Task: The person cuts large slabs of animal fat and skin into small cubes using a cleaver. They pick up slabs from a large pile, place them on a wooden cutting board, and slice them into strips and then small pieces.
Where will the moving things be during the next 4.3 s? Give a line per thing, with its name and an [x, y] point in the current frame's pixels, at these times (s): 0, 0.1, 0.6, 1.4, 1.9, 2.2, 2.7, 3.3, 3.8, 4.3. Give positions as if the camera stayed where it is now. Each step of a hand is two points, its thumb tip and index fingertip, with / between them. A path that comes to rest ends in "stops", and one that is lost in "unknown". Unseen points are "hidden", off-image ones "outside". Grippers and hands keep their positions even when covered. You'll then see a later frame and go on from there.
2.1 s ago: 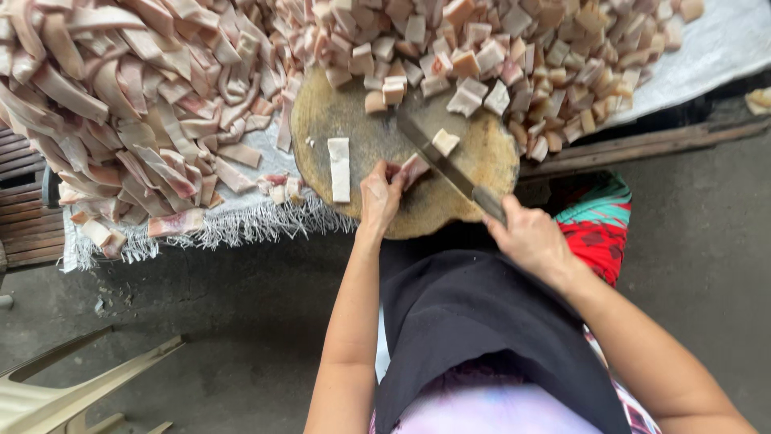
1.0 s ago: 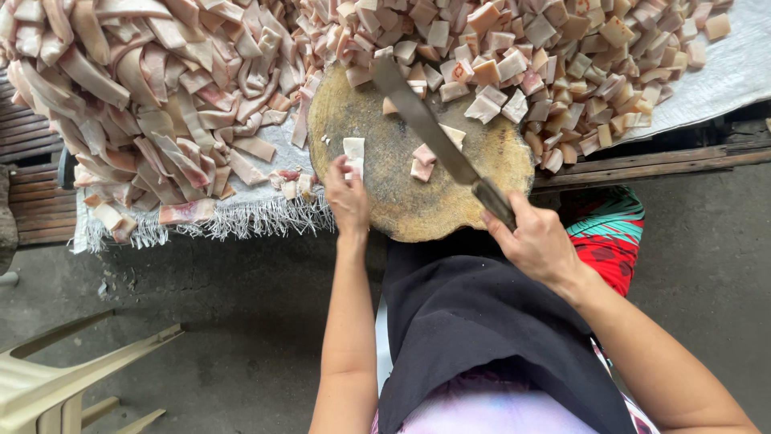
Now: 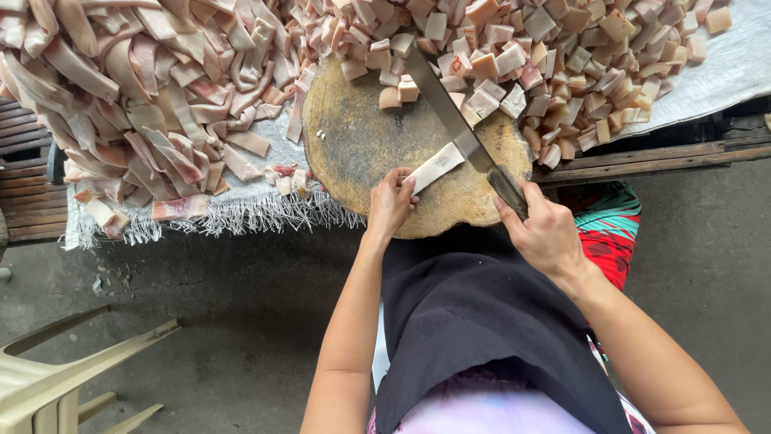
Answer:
cleaver: [460, 130] [456, 122] [462, 133] [441, 116] [449, 125] [490, 103] [454, 138] [449, 141] [445, 138] [451, 146]
white strip of fat: [434, 168] [434, 170] [428, 170] [428, 171] [425, 178] [448, 146] hidden hidden hidden hidden
thin pinkish strip of skin: [296, 115] [296, 115] [296, 115] [296, 115] [296, 115] [296, 115] [299, 110] [301, 107] [344, 145] [371, 145]
left hand: [411, 181]/[410, 174] [411, 182]/[408, 174] [412, 180]/[409, 178] [409, 172]/[412, 168] [427, 182]/[415, 171] [472, 164]/[431, 127] [323, 51]/[316, 17] [304, 87]/[294, 76] [321, 92]/[307, 82] [291, 15]/outside
right hand: [500, 203]/[514, 188] [496, 206]/[511, 190] [498, 201]/[516, 192] [485, 208]/[499, 194] [488, 197]/[504, 190] [515, 184]/[527, 173] [489, 196]/[501, 188] stops

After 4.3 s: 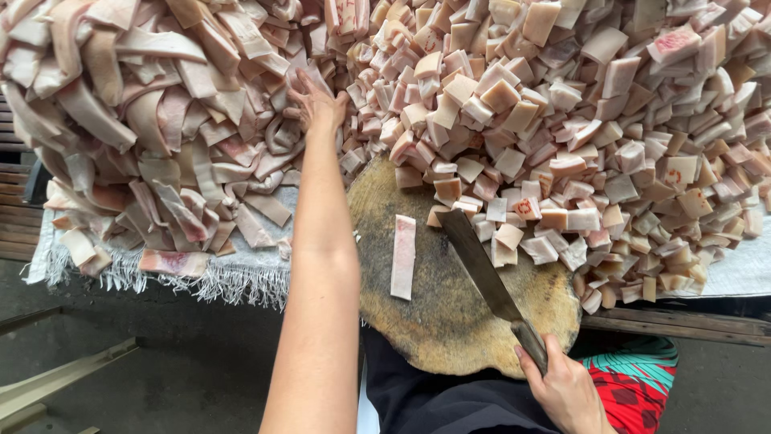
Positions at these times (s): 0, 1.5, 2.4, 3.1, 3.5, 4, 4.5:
cleaver: [489, 283] [489, 282] [524, 322] [522, 320] [501, 297] [499, 296] [486, 307]
thin pinkish strip of skin: [402, 257] [402, 257] [396, 243] [369, 281] stops
thick ragged strip of fat: hidden [298, 143] [438, 273] [447, 291] [450, 303] stops
pale pink strip of fat: hidden hidden [376, 238] [347, 261] stops
left hand: [343, 97]/[294, 66] [289, 173]/[289, 140] [413, 250]/[409, 223] [431, 323]/[427, 300] [424, 325]/[421, 315] [431, 310]/[424, 300] [437, 306]/[433, 300]
right hand: [520, 352]/[538, 343] [522, 356]/[542, 347] [546, 398]/[564, 390] [544, 400]/[559, 393] [540, 418]/[557, 397] [535, 394]/[550, 379] [518, 376]/[537, 367]

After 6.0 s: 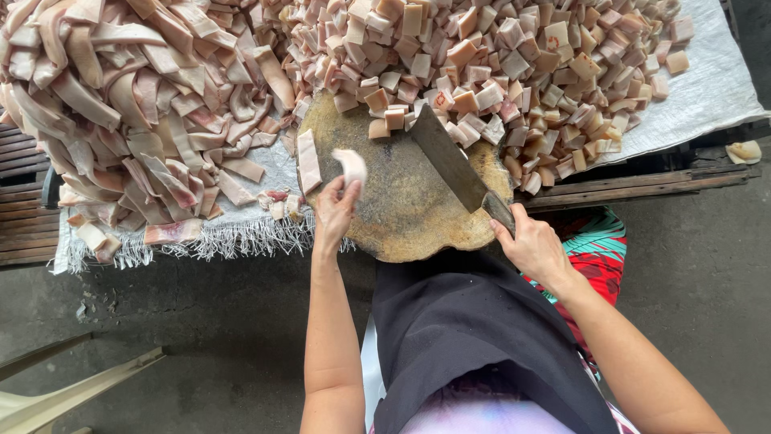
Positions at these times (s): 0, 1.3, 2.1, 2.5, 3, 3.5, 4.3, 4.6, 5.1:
cleaver: [458, 171] [418, 136] [397, 130] [410, 174] [404, 206] [439, 166] [443, 171] [426, 160] [405, 173]
thin pinkish strip of skin: [351, 169] [393, 186] [396, 183] [391, 189] [386, 170] hidden hidden hidden hidden
pale pink strip of fat: [308, 162] [308, 162] [308, 162] [308, 162] [306, 157] [356, 156] [389, 181] [389, 180] [381, 184]
left hand: [356, 186]/[354, 180] [380, 198]/[378, 196] [386, 187]/[383, 183] [385, 185]/[382, 181] [315, 174]/[296, 174] [352, 166]/[348, 156] [369, 187]/[367, 183] [370, 192]/[368, 190] [365, 192]/[363, 190]
right hand: [492, 222]/[509, 213] [459, 201]/[470, 189] [447, 211]/[459, 197] [448, 219]/[461, 210] [447, 244]/[461, 234] [476, 215]/[491, 202] [478, 214]/[495, 208] [464, 209]/[476, 193] [447, 216]/[462, 206]

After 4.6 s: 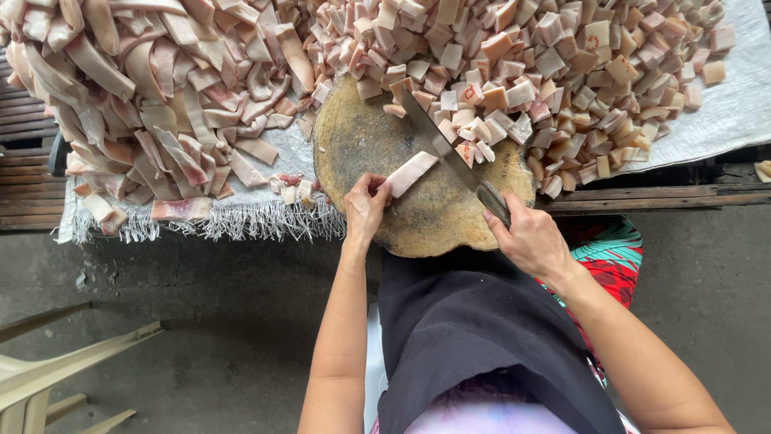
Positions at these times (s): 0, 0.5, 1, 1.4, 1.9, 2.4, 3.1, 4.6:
cleaver: [451, 157] [426, 168] [413, 113] [420, 161] [525, 125] [525, 142] [450, 162] [462, 167]
wide long strip of skin: [296, 59] [296, 59] [296, 59] [296, 59] [296, 59] [296, 59] [294, 44] [387, 176]
left hand: [387, 184]/[384, 182] [381, 183]/[380, 181] [393, 180]/[392, 175] [385, 180]/[386, 174] [483, 180]/[440, 133] [439, 81]/[450, 32] [316, 60]/[291, 60] [363, 196]/[344, 181]
right hand: [486, 211]/[499, 196] [465, 216]/[481, 206] [460, 208]/[472, 193] [456, 209]/[468, 203] [536, 204]/[550, 196] [531, 210]/[540, 209] [480, 217]/[496, 207] [492, 222]/[512, 215]

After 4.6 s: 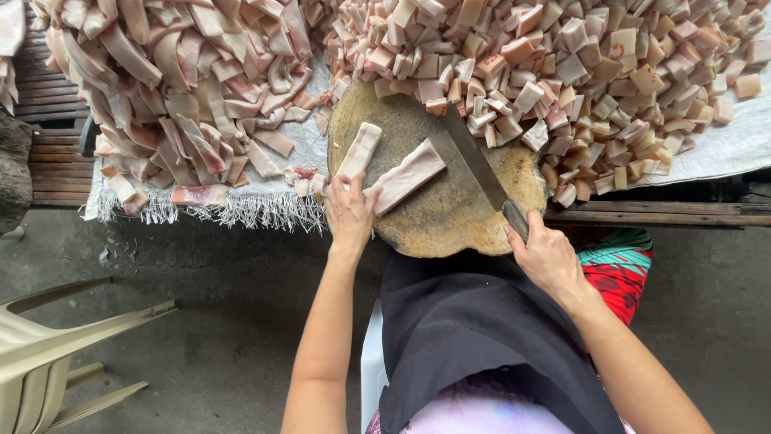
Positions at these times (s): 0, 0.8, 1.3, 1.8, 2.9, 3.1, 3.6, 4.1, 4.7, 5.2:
cleaver: [482, 172] [472, 190] [466, 111] [481, 125] [450, 164] [463, 168] [445, 159] [466, 106] [455, 122] [461, 156]
wide long strip of skin: [406, 176] [428, 175] [429, 174] [427, 177] [434, 179] [431, 182] [435, 172] [434, 172] [431, 176] hidden
left hand: [380, 194]/[362, 178] [397, 185]/[391, 174] [406, 185]/[400, 175] [407, 185]/[401, 177] [421, 178]/[416, 174] [419, 179]/[415, 173] [426, 174]/[421, 171] [417, 171]/[412, 159] [408, 169]/[403, 155] [375, 177]/[362, 171]
right hand: [508, 230]/[528, 224] [482, 215]/[503, 210] [494, 206]/[510, 195] [505, 201]/[521, 197] [476, 214]/[495, 213] [491, 219]/[508, 219] [473, 214]/[493, 206] [490, 203]/[503, 196] [480, 202]/[492, 197] [487, 211]/[502, 213]

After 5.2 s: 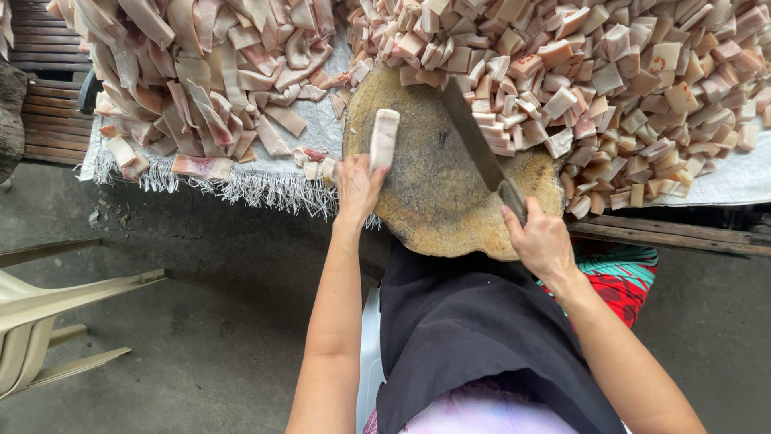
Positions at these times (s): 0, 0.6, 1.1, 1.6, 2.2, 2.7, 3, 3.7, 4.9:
cleaver: [479, 151] [476, 125] [443, 130] [429, 117] [451, 103] [439, 133] [403, 130] [402, 178] [473, 134]
long white strip of fat: [383, 142] [423, 162] [412, 167] [417, 167] [411, 164] [407, 166] [407, 169] [417, 165] hidden
left hand: [388, 166]/[375, 159] [394, 172]/[391, 167] [385, 177]/[383, 175] [392, 176]/[389, 173] [394, 172]/[392, 170] [394, 172]/[394, 166] [396, 171]/[394, 167] [310, 179]/[308, 171] [231, 126]/[204, 112]
right hand: [503, 210]/[517, 212] [502, 196]/[518, 192] [476, 197]/[493, 202] [462, 193]/[479, 191] [473, 188]/[489, 183] [470, 198]/[488, 198] [445, 207]/[463, 202] [447, 232]/[459, 221] [491, 187]/[509, 187]

